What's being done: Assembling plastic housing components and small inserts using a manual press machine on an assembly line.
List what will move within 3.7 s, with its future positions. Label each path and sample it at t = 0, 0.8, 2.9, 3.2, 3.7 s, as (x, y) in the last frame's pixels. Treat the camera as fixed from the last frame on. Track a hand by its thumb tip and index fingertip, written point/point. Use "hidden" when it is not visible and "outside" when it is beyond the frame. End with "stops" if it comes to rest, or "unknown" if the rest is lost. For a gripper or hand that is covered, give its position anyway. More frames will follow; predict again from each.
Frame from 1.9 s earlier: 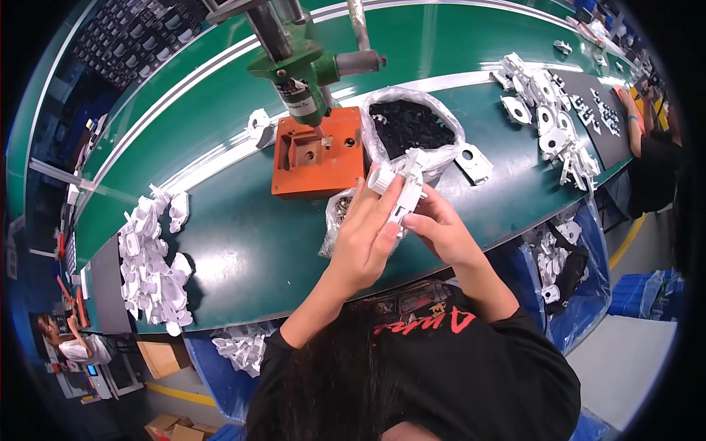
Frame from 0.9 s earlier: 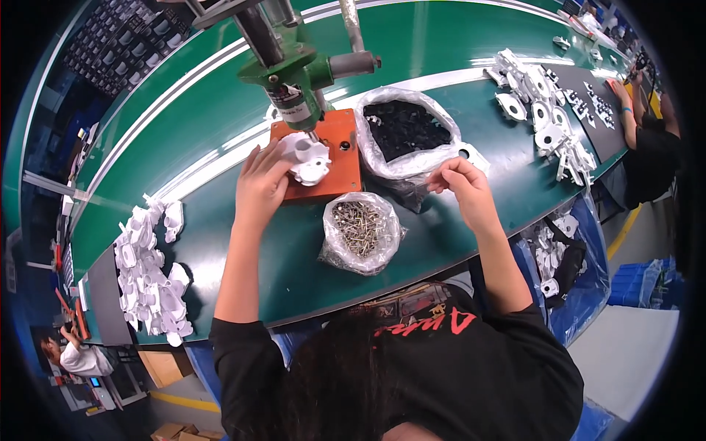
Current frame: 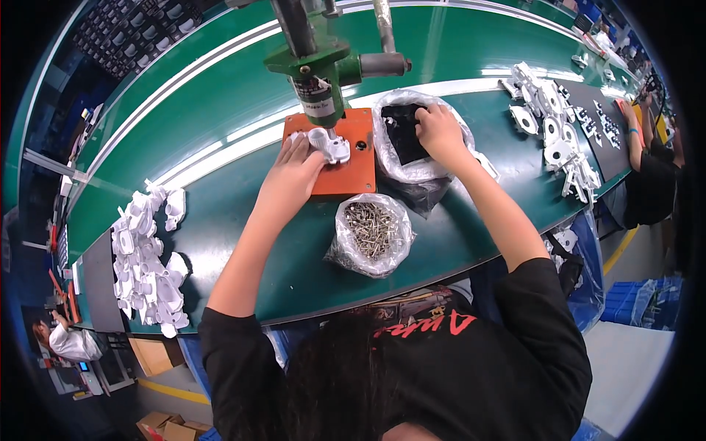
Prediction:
metal press lever: (384, 22) (384, 22) (384, 22) (384, 22) (379, 4)
left hand: (319, 166)/(315, 159) (334, 169)/(322, 163) unknown
right hand: (420, 124)/(420, 118) (346, 140)/(353, 137) (350, 131)/(347, 126) (346, 144)/(343, 134) outside

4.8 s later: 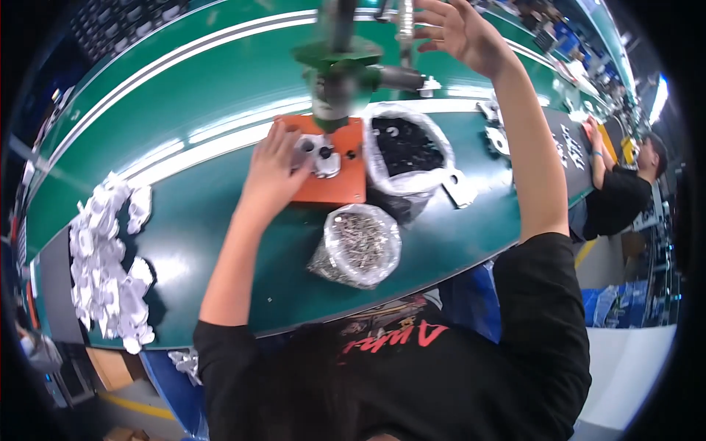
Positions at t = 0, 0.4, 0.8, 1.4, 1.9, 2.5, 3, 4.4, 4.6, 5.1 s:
white plastic housing assembly: (314, 154) (307, 135) (426, 49) stops
white housing half with tube: (130, 302) (130, 302) (130, 302) (130, 288) (124, 295) (198, 249) (384, 271) (378, 286) (380, 285) (374, 288)
white housing half with pegs: hidden (547, 189) (547, 189) (553, 205) (604, 200) (628, 216) (401, 254) (385, 277) (386, 274) (380, 279)
left hand: (307, 161)/(292, 133) (289, 137)/(269, 132) (254, 128)/(239, 100) (130, 288)/(115, 304) (116, 285)/(114, 287) (188, 259)/(178, 226) (358, 239)/(386, 235) (353, 235)/(390, 247) (362, 242)/(395, 256) (357, 244)/(386, 254)
right hand: outside (534, 152)/(545, 147) (534, 173)/(553, 162) (540, 204)/(550, 193) (551, 201)/(553, 193) (555, 192)/(557, 185) (438, 281)/(424, 283) (416, 307)/(420, 289) (424, 299)/(423, 282) (408, 312)/(403, 290)

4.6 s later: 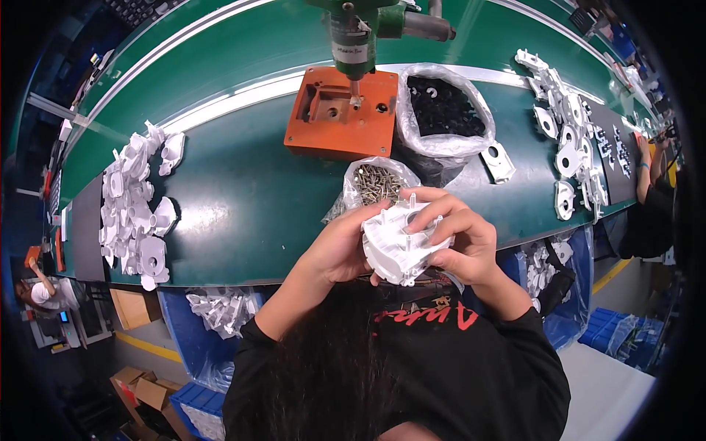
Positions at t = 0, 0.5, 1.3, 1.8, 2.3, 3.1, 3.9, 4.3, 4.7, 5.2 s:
white housing half with tube: (388, 245) (382, 248) (389, 247) (337, 108) stops
white housing half with pegs: (406, 239) (399, 244) (401, 238) (340, 115) (346, 111) (354, 116) stops
left hand: (376, 197)/(412, 217) (372, 199)/(403, 214) (379, 210)/(394, 211) (316, 127)/(315, 119) (333, 118)/(330, 111) (342, 128)/(338, 114) stops
right hand: (430, 267)/(433, 248) (412, 279)/(410, 254) (409, 274)/(403, 260) (449, 117)/(448, 111) (424, 96)/(429, 94) (370, 102)/(370, 92) (378, 133)/(372, 120) (373, 180)/(371, 174) stops

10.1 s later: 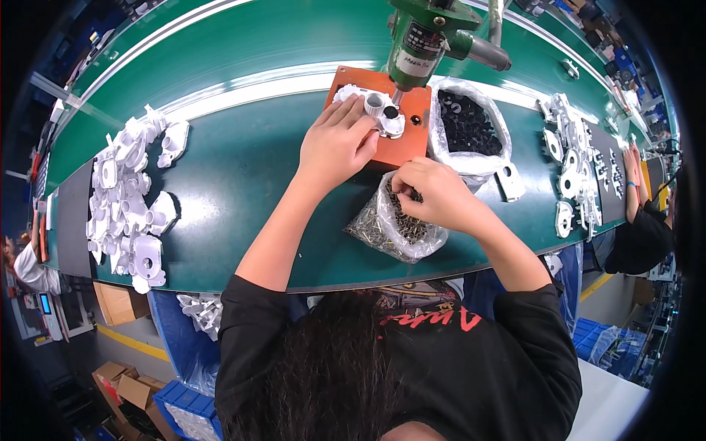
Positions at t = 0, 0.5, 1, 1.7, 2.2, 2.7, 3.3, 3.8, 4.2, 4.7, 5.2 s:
metal press lever: (496, 20) (496, 20) (496, 20) (496, 20) (496, 20) (496, 20) (496, 20) (496, 20) outside (506, 156) (506, 1)
small metal pin: hidden hidden hidden hidden (418, 125) (392, 106) (393, 109) (391, 110) (391, 110) hidden hidden
left hand: (370, 132)/(368, 122) (372, 131)/(368, 122) (371, 132)/(368, 123) (371, 131)/(367, 122) (370, 131)/(368, 122) (371, 132)/(369, 122) (373, 132)/(371, 121) (372, 131)/(370, 121) (371, 132)/(369, 122) (370, 132)/(368, 120) (376, 120)/(366, 88)

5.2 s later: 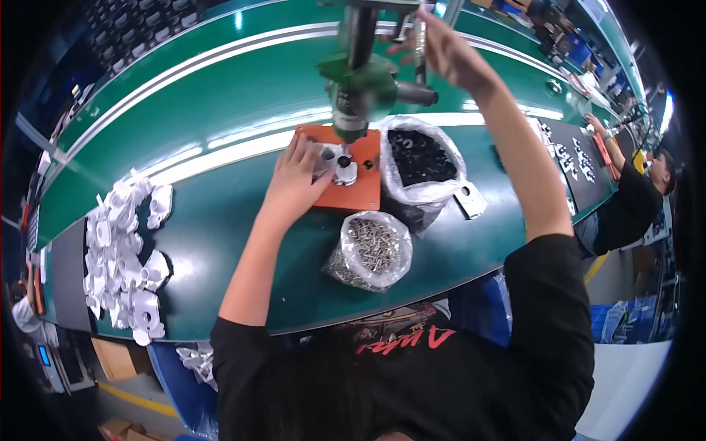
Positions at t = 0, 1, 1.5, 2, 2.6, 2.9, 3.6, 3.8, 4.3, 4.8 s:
metal press lever: (420, 44) (435, 53) stops
white housing half with tube: (329, 162) (268, 102) (268, 102) (268, 102) (268, 102) (268, 102) hidden hidden hidden hidden
white housing half with pegs: (339, 170) (269, 105) (269, 105) (269, 105) (269, 105) (269, 105) hidden hidden hidden hidden
white housing half with tube: (160, 205) (161, 202) (177, 186) (422, 219) (434, 239) (413, 224) (402, 218) (403, 218) (393, 206) (400, 217)
white housing half with pegs: (496, 160) (493, 166) (494, 192) (445, 249) (436, 229) (424, 216) (414, 209) (414, 209) (414, 199) (414, 211)
left hand: (337, 169)/(325, 140) (168, 200)/(148, 188) (166, 183)/(170, 177) (403, 208)/(405, 201) (420, 223)/(422, 216) (400, 198)/(405, 202) (390, 188)/(395, 194) (390, 190)/(395, 197) (384, 188)/(392, 185) (389, 183)/(395, 188)
right hand: (463, 19)/(428, 19) (485, 172)/(498, 165) (513, 196)/(498, 182) (489, 217)/(456, 209) (448, 207)/(443, 209) (445, 206)/(440, 209) (435, 202)/(428, 202) (432, 204)/(423, 206) (434, 208)/(429, 212) (430, 211)/(428, 218)

